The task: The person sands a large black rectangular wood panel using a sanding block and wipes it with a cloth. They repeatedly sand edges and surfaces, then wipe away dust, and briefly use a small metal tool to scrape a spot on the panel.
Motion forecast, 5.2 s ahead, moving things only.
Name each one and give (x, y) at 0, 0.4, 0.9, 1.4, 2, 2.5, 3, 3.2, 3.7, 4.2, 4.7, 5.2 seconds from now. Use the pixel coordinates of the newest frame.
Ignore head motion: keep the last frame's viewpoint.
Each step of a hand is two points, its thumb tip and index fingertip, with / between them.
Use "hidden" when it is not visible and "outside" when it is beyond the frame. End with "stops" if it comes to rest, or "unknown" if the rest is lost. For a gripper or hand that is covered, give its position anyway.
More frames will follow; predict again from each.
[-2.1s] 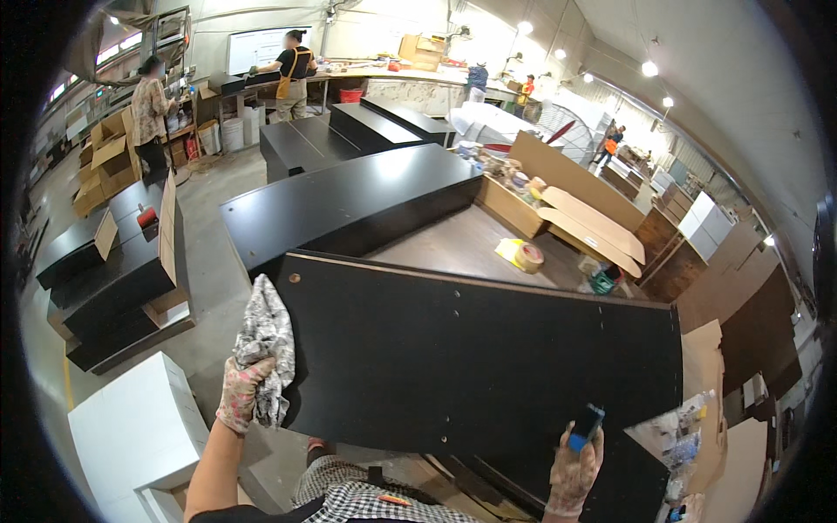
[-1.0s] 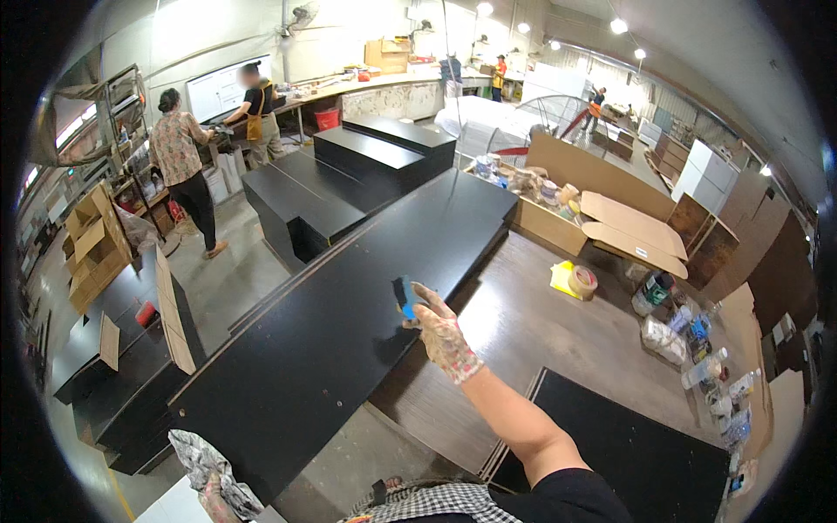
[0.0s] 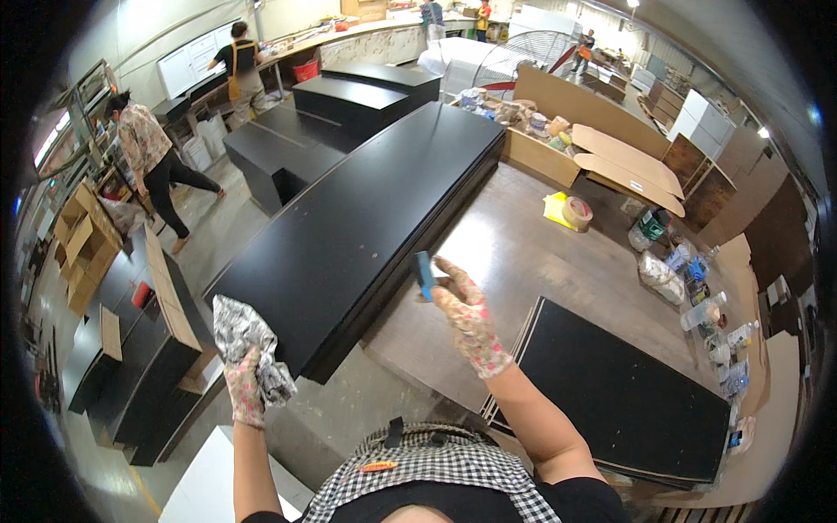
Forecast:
black wood panel: (360, 216) (451, 189) stops
stained white cloth: (251, 346) (256, 331) (247, 331) (240, 335) (299, 322) (563, 407) (561, 419) (568, 425) (572, 416) (632, 445) (654, 447) (657, 447)
blue sanding block: (424, 275) (526, 322) (581, 356) (573, 359) (604, 338) (567, 322) (543, 318) (619, 353) (659, 369) (662, 379) (693, 401) (718, 410)
left hand: (254, 350)/(248, 342) (261, 334)/(257, 331) (252, 326)/(243, 330) (243, 328)/(232, 333) (306, 355)/(282, 340) (537, 435)/(561, 406) (531, 446)/(560, 417) (529, 443)/(559, 423) (556, 440)/(574, 402) (626, 459)/(624, 442) (649, 458)/(651, 440) (653, 459)/(653, 442)
right hand: (435, 290)/(436, 258) (536, 339)/(535, 307) (597, 377)/(588, 344) (584, 369)/(576, 348) (606, 349)/(610, 332) (570, 332)/(574, 315) (560, 338)/(561, 321) (618, 361)/(620, 347) (648, 372)/(655, 356) (669, 392)/(673, 380) (695, 414)/(701, 402) (716, 414)/(720, 407)

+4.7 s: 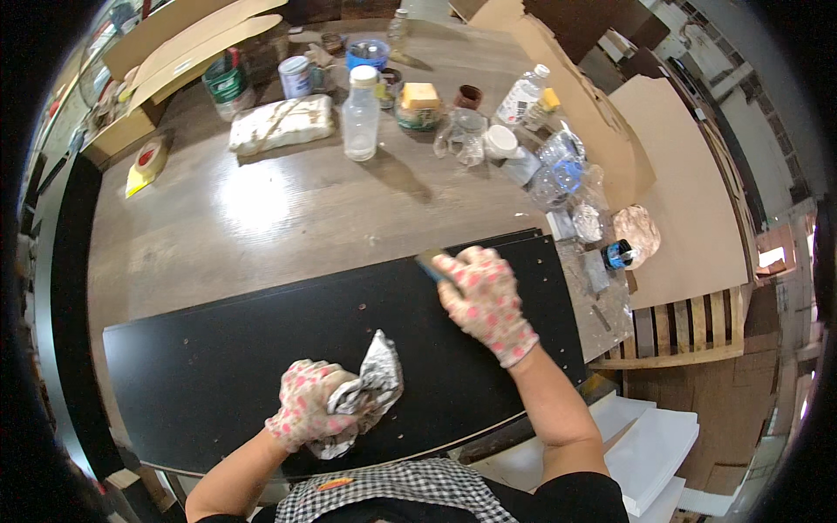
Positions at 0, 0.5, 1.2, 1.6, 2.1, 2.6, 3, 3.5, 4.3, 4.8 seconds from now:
stained white cloth: (366, 392) (367, 394) (178, 428) (134, 377) (378, 286) (512, 248) (153, 332) (243, 326) (433, 272) (431, 266)
blue sanding block: (435, 267) (527, 245) (127, 328) (165, 283) (590, 308) (586, 303) (604, 293) (595, 299) (546, 248) (575, 382)
left hand: (358, 417)/(352, 386) (362, 422)/(355, 388) (174, 434)/(161, 415) (143, 389)/(122, 365) (387, 300)/(391, 260) (523, 262)/(523, 238) (152, 324)/(144, 305) (238, 335)/(232, 302) (435, 267)/(433, 235) (436, 255)/(437, 224)
right hand: (461, 284)/(458, 262) (525, 254)/(531, 237) (134, 340)/(135, 329) (178, 301)/(165, 281) (583, 322)/(599, 305) (585, 317)/(601, 300) (606, 305)/(617, 296) (595, 310)/(611, 296) (546, 267)/(557, 246) (575, 396)/(585, 375)

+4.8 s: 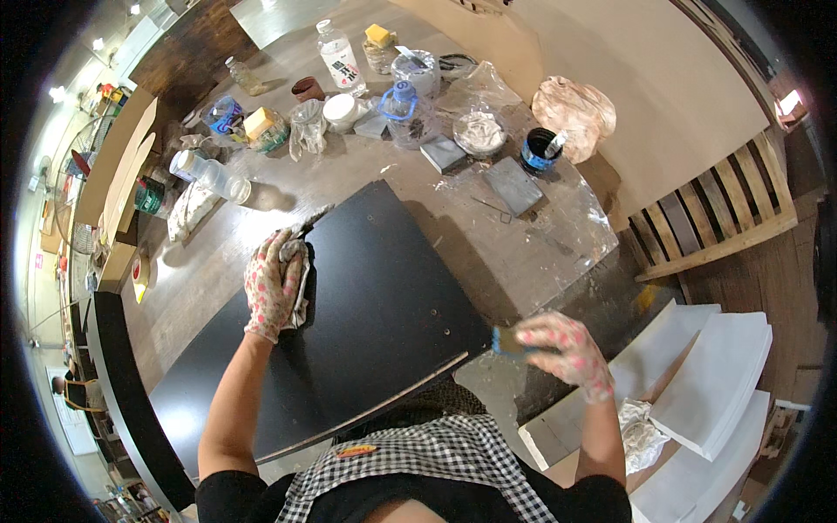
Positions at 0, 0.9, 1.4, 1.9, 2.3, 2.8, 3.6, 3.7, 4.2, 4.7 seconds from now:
stained white cloth: (296, 268) hidden hidden (400, 445) (415, 443) (413, 444) (401, 447) (394, 448) (363, 457) hidden
blue sanding block: (510, 343) (450, 386) (377, 426) (465, 363) (472, 360) (456, 367) (477, 358) (442, 379) (338, 437) (293, 460)
left hand: (296, 257)/(286, 230) (457, 419)/(458, 412) (423, 431)/(430, 418) (411, 441)/(417, 423) (424, 438)/(429, 422) (423, 439)/(429, 423) (411, 444)/(416, 424) (406, 444)/(413, 424) (373, 458)/(382, 443) (359, 464)/(362, 450)
right hand: (523, 359)/(518, 332) (462, 397)/(470, 372) (399, 434)/(393, 414) (470, 374)/(479, 356) (470, 376)/(480, 357) (450, 387)/(457, 369) (468, 382)/(478, 362) (442, 399)/(445, 382) (350, 451)/(338, 438) (317, 468)/(298, 454)

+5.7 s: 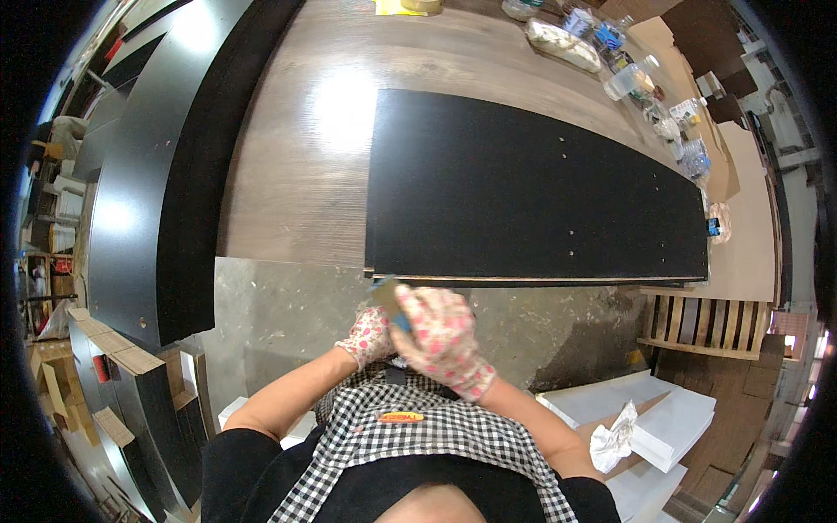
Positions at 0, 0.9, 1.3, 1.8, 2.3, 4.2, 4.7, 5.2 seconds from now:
stained white cloth: hidden (426, 329) (482, 316) (648, 329) (686, 259) (663, 169) (691, 219) (680, 180)
blue sanding block: (391, 301) (501, 293) (627, 289) (705, 290) (695, 218) (710, 231) (727, 303) (713, 289)
left hand: (411, 331)/(409, 312) (441, 320)/(439, 306) (496, 320)/(494, 303) (641, 331)/(648, 310) (672, 285)/(686, 273) (654, 182)/(653, 159) (680, 236)/(687, 220) (670, 210)/(679, 192)
right hand: (390, 331)/(395, 289) (503, 323)/(516, 293) (613, 302)/(630, 285) (700, 289)/(710, 283) (704, 227)/(694, 211) (708, 237)/(714, 239) (723, 301)/(727, 304) (712, 295)/(714, 292)

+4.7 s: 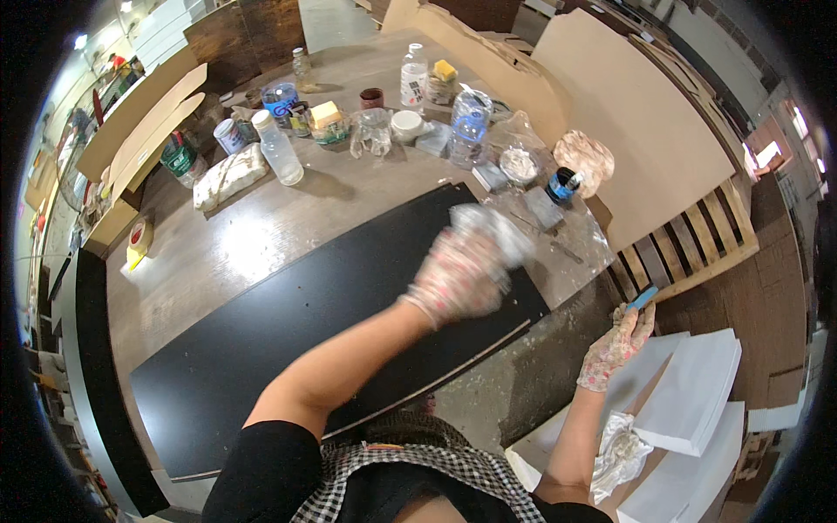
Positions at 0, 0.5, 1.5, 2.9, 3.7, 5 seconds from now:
black wood panel: (347, 320) (347, 320) (347, 320) (334, 349) (261, 393) (261, 393)
stained white cloth: (490, 242) (417, 220) (176, 501) hidden (274, 422) (290, 418)
blue sanding block: (641, 299) (599, 301) (252, 282) (470, 355) (217, 332) (150, 387)
left hand: (481, 283)/(484, 249) (428, 273)/(426, 238) (165, 491)/(164, 491) (240, 296)/(239, 290) (278, 449)/(267, 425) (295, 435)/(288, 409)
right hand: (628, 307)/(645, 297) (597, 316)/(608, 299) (264, 293)/(252, 264) (473, 386)/(492, 341) (229, 338)/(214, 329) (159, 392)/(152, 382)

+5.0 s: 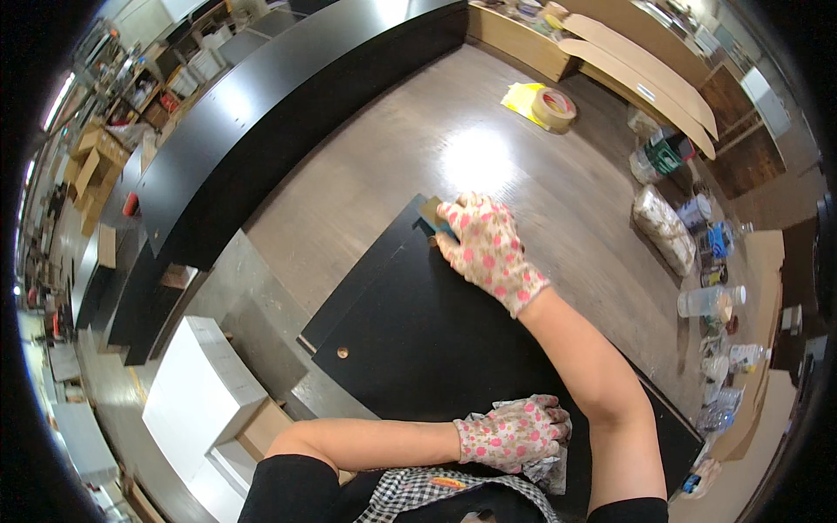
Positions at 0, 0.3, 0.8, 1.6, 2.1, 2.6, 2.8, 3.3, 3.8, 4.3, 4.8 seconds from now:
stained white cloth: (547, 451) (550, 468) (550, 449) (547, 454) (548, 456) (536, 458) (537, 459) (531, 458) (537, 461) (595, 514) outside
blue sanding block: (435, 217) (304, 382) (394, 254) (569, 303) (431, 212) (631, 376) (645, 374) (641, 377) (675, 411) (696, 426) (691, 437)
left hand: (527, 461)/(556, 446) (532, 461)/(555, 448) (534, 457)/(557, 440) (537, 460)/(555, 444) (540, 458)/(555, 445) (501, 466)/(536, 451) (491, 467)/(532, 452) (488, 463)/(526, 452) (503, 468)/(534, 456) (580, 515)/(597, 510) outside
right hand: (441, 239)/(445, 219) (336, 378)/(333, 364) (420, 265)/(421, 257) (573, 325)/(576, 302) (441, 230)/(443, 214) (630, 396)/(636, 373) (639, 390)/(647, 367) (636, 387)/(643, 375) (668, 413)/(676, 403) (687, 428)/(696, 419) (691, 445)/(699, 437)

